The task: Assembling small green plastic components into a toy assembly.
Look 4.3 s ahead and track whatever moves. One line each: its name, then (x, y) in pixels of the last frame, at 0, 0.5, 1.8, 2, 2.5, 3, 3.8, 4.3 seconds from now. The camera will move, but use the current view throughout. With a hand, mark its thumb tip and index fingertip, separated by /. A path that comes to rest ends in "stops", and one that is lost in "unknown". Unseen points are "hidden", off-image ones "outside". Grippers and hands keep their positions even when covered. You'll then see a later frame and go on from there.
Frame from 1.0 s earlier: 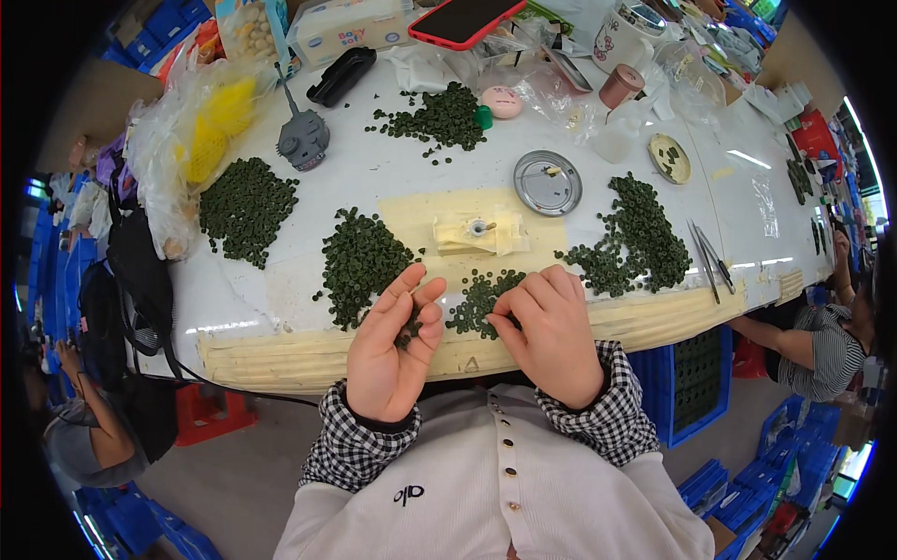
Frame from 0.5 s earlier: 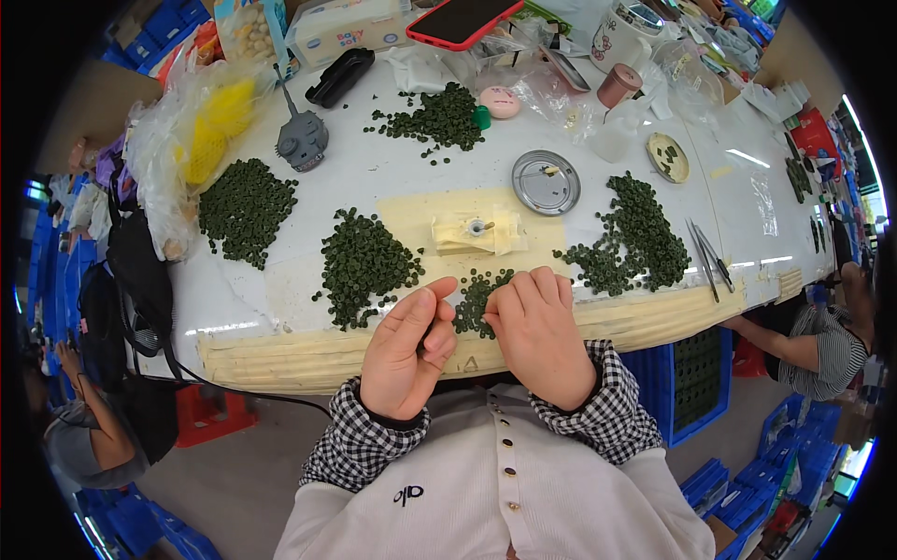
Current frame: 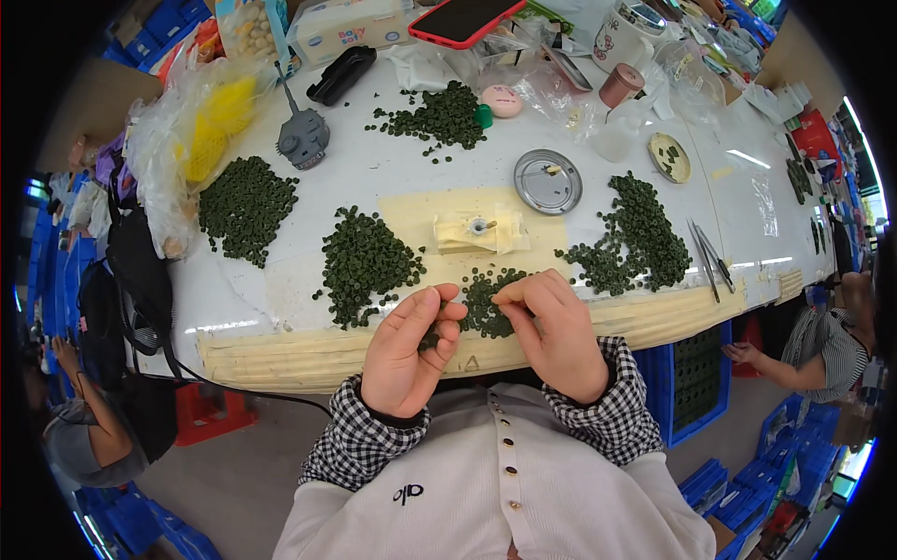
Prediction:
handful of small green plastic parts: (429, 337) (429, 340) (443, 344) (449, 345) (437, 333) (435, 335) (442, 342) (442, 344)
small green plastic disc: (493, 301) (501, 301) (491, 318) (486, 316) (489, 315) (482, 323) (493, 335) (494, 333)
left hand: (426, 300)/(450, 288) (442, 308)/(459, 288) (449, 307)/(469, 303) (453, 309)/(473, 302) (463, 326)/(474, 309) (468, 332)/(470, 320) (478, 341)/(489, 339) (478, 338)/(488, 341)
right hand: (512, 309)/(511, 298) (516, 311)/(512, 300) (507, 326)/(505, 312) (504, 328)/(503, 313) (507, 324)/(503, 312) (497, 328)/(500, 318) (508, 341)/(509, 330) (503, 341)/(509, 326)

